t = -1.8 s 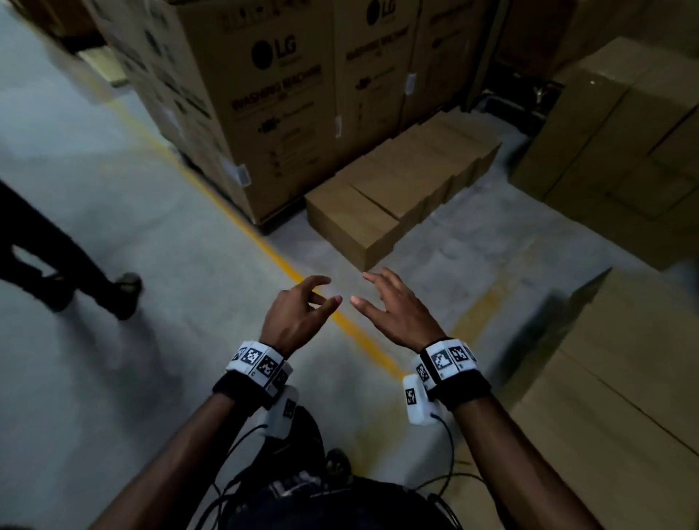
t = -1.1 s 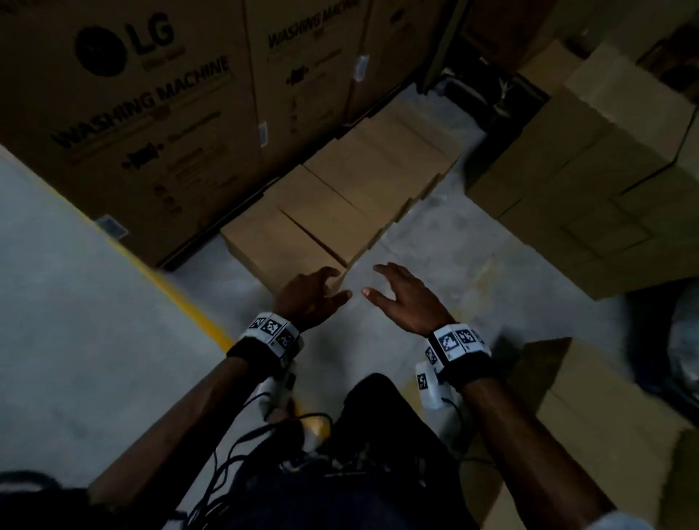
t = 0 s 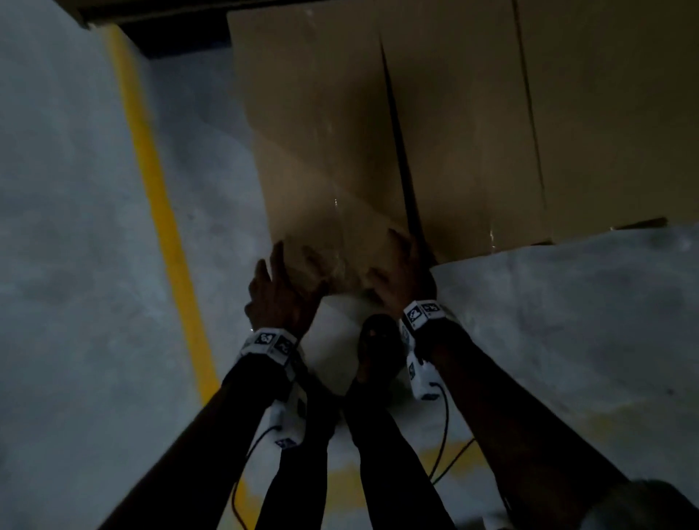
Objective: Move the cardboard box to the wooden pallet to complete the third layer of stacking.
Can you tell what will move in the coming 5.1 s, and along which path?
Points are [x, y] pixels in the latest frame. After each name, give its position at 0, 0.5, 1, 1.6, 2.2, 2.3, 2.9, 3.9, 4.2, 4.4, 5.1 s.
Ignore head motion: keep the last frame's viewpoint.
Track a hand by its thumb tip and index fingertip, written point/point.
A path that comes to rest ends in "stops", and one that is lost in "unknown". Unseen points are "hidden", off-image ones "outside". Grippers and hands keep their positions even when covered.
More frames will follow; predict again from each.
cardboard box with wide clear tape: [325, 148] [313, 166] [315, 159] outside hidden hidden hidden hidden hidden hidden hidden
left hand: [329, 280]/[280, 242] [302, 304]/[269, 255] [302, 263]/[272, 217] unknown
right hand: [368, 269]/[392, 230] [340, 295]/[363, 244] [333, 241]/[377, 193] unknown

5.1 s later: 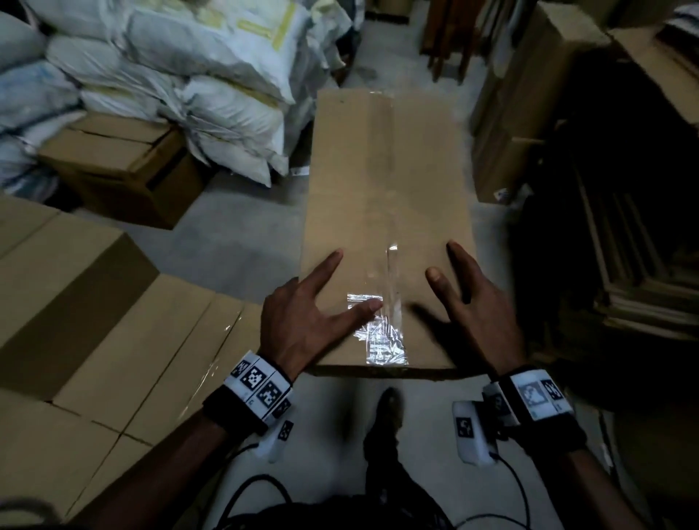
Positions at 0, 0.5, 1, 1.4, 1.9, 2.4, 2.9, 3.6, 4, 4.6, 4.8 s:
cardboard box with wide clear tape: [388, 224] [351, 87] [243, 32] [153, 21] [53, 64] [30, 149] [56, 222] [79, 267] [88, 287] [99, 305] [102, 308]
left hand: [377, 303]/[339, 247] [361, 143]/[320, 125] [261, 71]/[227, 69] [188, 49]/[147, 52] [119, 46]/[82, 60] [95, 84]/[74, 109] [97, 146]/[92, 181] [114, 209]/[117, 244] [130, 231]/[127, 261] [136, 247]/[141, 279] [150, 246]/[145, 281]
right hand: [426, 274]/[452, 241] [392, 105]/[390, 104] [277, 31]/[275, 42] [193, 11]/[186, 24] [101, 8]/[76, 30] [56, 59]/[26, 91] [55, 135]/[33, 172] [75, 201]/[58, 230] [94, 224]/[73, 246] [125, 244]/[100, 257] [124, 240]/[101, 255]

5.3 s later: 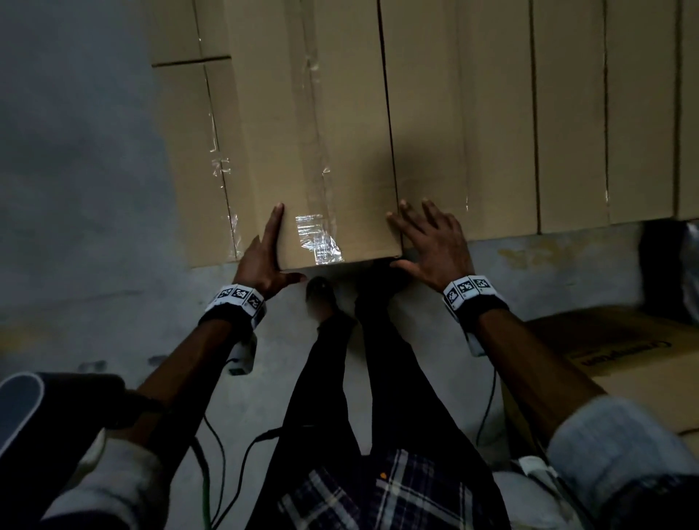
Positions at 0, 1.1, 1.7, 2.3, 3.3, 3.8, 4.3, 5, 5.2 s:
cardboard box with wide clear tape: [315, 120] [319, 113] [316, 107] [334, 115] [334, 115] [334, 115] [334, 115] hidden hidden
left hand: [306, 280]/[277, 202] [296, 272]/[275, 197] [299, 276]/[276, 197] [322, 251]/[297, 195] outside outside outside unknown
right hand: [395, 266]/[394, 213] [405, 256]/[390, 215] [401, 258]/[389, 218] [344, 218]/[349, 146] outside outside outside outside outside

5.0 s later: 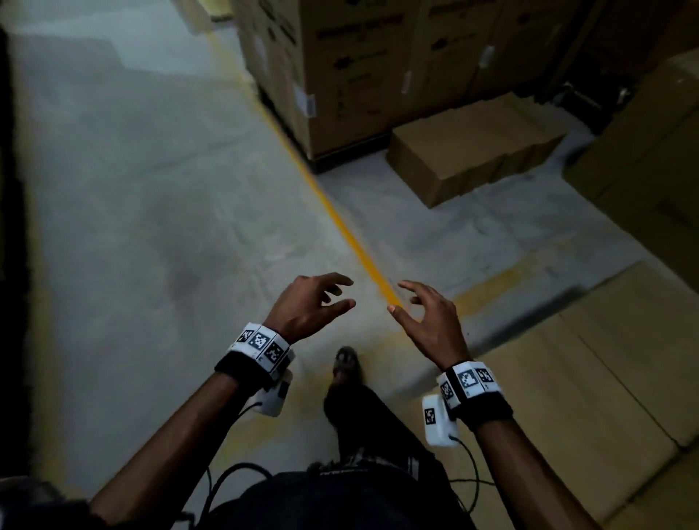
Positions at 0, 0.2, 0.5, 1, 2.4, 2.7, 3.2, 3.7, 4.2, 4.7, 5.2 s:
cardboard box with narrow taped seam: [426, 162] [426, 162] [426, 162] [426, 162] [426, 162] [426, 162] [425, 163] [420, 165] [419, 166] [431, 145] [444, 86]
left hand: [355, 302]/[352, 284] [377, 221]/[376, 208] [420, 137]/[419, 129] [492, 89]/[490, 89] [467, 166]/[450, 166] [461, 177]/[446, 176] [455, 174]/[445, 176] [447, 174]/[431, 172] [446, 162]/[425, 160] [457, 132]/[435, 132] [499, 53]/[467, 60]
right hand: [392, 307]/[397, 284] [406, 234]/[414, 220] [442, 150]/[449, 141] [503, 80]/[510, 75] [473, 159]/[473, 157] [466, 170]/[466, 163] [463, 163]/[465, 163] [457, 166]/[457, 161] [449, 159]/[452, 154] [463, 125]/[463, 125] [503, 45]/[495, 48]

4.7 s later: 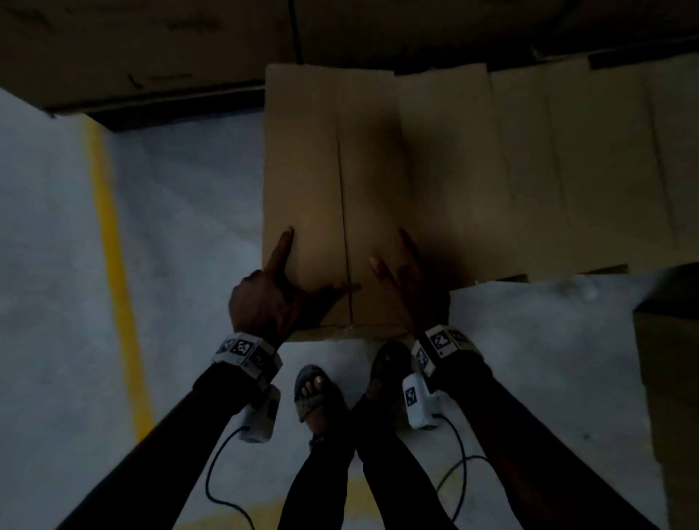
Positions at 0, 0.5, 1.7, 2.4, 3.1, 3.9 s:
cardboard box with narrow taped seam: [341, 197] [249, 94] hidden hidden hidden hidden

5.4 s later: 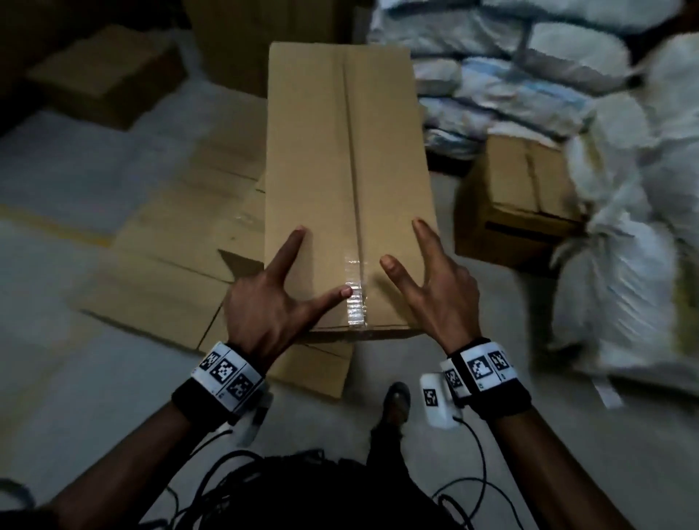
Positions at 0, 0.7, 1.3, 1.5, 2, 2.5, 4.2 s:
cardboard box with narrow taped seam: [347, 186] [273, 284] [293, 301] [296, 306] [293, 307] [294, 310] [317, 329]
left hand: [347, 286]/[295, 224] [358, 340]/[266, 347] [360, 340]/[306, 346] [363, 341]/[313, 349] [358, 342]/[312, 350] [349, 347]/[312, 357] [344, 385]/[336, 405]
right hand: [389, 259]/[418, 220] [353, 287]/[325, 246] [352, 306]/[332, 281] [354, 308]/[334, 284] [349, 313]/[333, 291] [360, 321]/[344, 299] [370, 313]/[354, 293]

